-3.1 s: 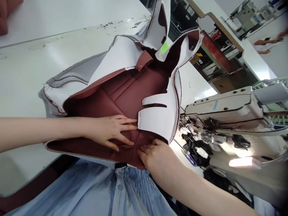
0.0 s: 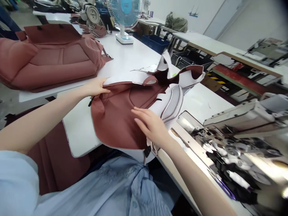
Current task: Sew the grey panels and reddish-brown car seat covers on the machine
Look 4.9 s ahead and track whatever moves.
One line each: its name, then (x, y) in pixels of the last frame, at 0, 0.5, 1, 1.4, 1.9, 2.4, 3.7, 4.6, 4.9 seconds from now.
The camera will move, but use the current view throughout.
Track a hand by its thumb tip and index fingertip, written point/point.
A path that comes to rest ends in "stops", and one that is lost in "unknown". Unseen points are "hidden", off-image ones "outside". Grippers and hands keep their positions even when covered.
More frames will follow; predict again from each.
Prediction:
reddish-brown seat cover with grey backing: (135, 108) (110, 99) (136, 86) (142, 104) (157, 108) (151, 118) (154, 108) (160, 109) (159, 108)
right hand: (137, 120)/(132, 114) (165, 167)/(162, 155) (178, 128)/(179, 130) (185, 129)/(183, 132) (190, 131)/(181, 133) (183, 142)/(183, 136) (189, 145)/(185, 146) (208, 154)/(205, 156) (209, 155)/(205, 155)

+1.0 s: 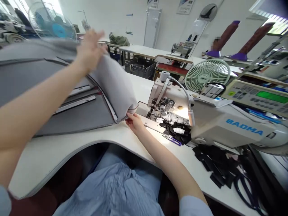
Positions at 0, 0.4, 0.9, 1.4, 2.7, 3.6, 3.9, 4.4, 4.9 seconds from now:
reddish-brown seat cover with grey backing: (68, 90) (88, 106) (103, 104) (99, 113) (109, 106) (112, 105) (110, 105) (112, 105) (113, 104)
left hand: (113, 83)/(109, 80) (133, 113)/(136, 111) (128, 116)/(129, 116) (139, 115)/(132, 117) (147, 111)/(146, 112) (140, 119)/(145, 118) (140, 120)/(144, 120) (144, 120)/(145, 121) (143, 117)/(145, 118)
right hand: (125, 112)/(129, 113) (134, 111)/(136, 114) (137, 111)/(134, 116) (130, 119)/(132, 116) (145, 123)/(145, 125) (159, 122)/(159, 125) (160, 123)/(159, 124) (153, 125)/(149, 126) (146, 126)/(146, 120)

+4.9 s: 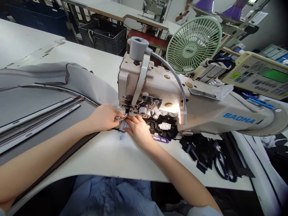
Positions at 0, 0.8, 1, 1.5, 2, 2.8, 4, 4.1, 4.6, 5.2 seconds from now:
reddish-brown seat cover with grey backing: (52, 114) (56, 117) (53, 117) (49, 119) (47, 121) (45, 118) (41, 160) (42, 160) (43, 160) (41, 160)
small white fabric tab: (123, 125) (127, 125) (129, 122) (125, 120) (126, 116) hidden (127, 120) (127, 120) (127, 120) hidden
left hand: (117, 119)/(121, 118) (118, 124)/(125, 122) (117, 126)/(125, 123) (117, 125)/(122, 125) (117, 125)/(122, 123) (119, 120)/(121, 122) (117, 117)/(107, 112) (112, 119)/(103, 116) (114, 103)/(113, 102) (116, 124)/(117, 124)
right hand: (124, 128)/(123, 120) (125, 127)/(126, 121) (130, 125)/(129, 123) (130, 124)/(125, 121) (129, 124)/(123, 120) (132, 121)/(126, 116) (121, 133)/(120, 126) (124, 135)/(122, 128) (119, 135)/(117, 131) (117, 134)/(116, 129)

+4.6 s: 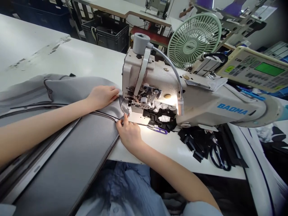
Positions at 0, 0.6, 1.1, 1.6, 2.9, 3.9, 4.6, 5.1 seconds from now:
reddish-brown seat cover with grey backing: (58, 141) (56, 140) (62, 140) (68, 133) (75, 134) (70, 139) (74, 137) (69, 140)
left hand: (118, 96)/(117, 95) (119, 115)/(120, 115) (121, 115)/(124, 117) (120, 111)/(127, 112) (121, 113)/(127, 112) (123, 116)/(122, 118) (123, 116)/(124, 118) (121, 117)/(125, 113)
right hand: (122, 125)/(121, 122) (121, 124)/(119, 120) (131, 117)/(126, 111) (135, 117)/(130, 116) (129, 114)/(127, 117) (132, 113)/(132, 116) (132, 114)/(132, 117) (128, 113)/(128, 115)

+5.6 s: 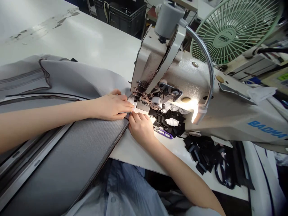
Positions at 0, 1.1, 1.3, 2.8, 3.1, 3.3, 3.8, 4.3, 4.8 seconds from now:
reddish-brown seat cover with grey backing: (63, 132) (70, 127) (70, 131) (76, 196) (76, 196) (76, 196) (76, 196) (74, 150) (88, 136)
long white plastic strip: hidden hidden hidden hidden outside outside outside (108, 177) (108, 173)
left hand: (126, 113)/(130, 113) (132, 105)/(132, 104) (131, 103)/(131, 103) unknown
right hand: (130, 121)/(129, 118) (133, 114)/(131, 111) (133, 113)/(132, 107) unknown

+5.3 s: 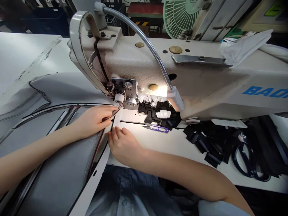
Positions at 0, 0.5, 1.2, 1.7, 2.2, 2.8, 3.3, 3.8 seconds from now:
reddish-brown seat cover with grey backing: (54, 144) (54, 145) (54, 145) (57, 142) (57, 143) (56, 138) (53, 138) (50, 140)
long white plastic strip: (97, 175) (100, 175) (99, 181) (97, 174) (100, 173) (101, 171) stops
left hand: (111, 119)/(104, 123) (115, 121)/(116, 120) (112, 118)/(112, 121) (113, 114)/(115, 115) (117, 122)/(119, 121) (116, 122)/(120, 118) (117, 121)/(120, 120) (117, 121)/(121, 118)

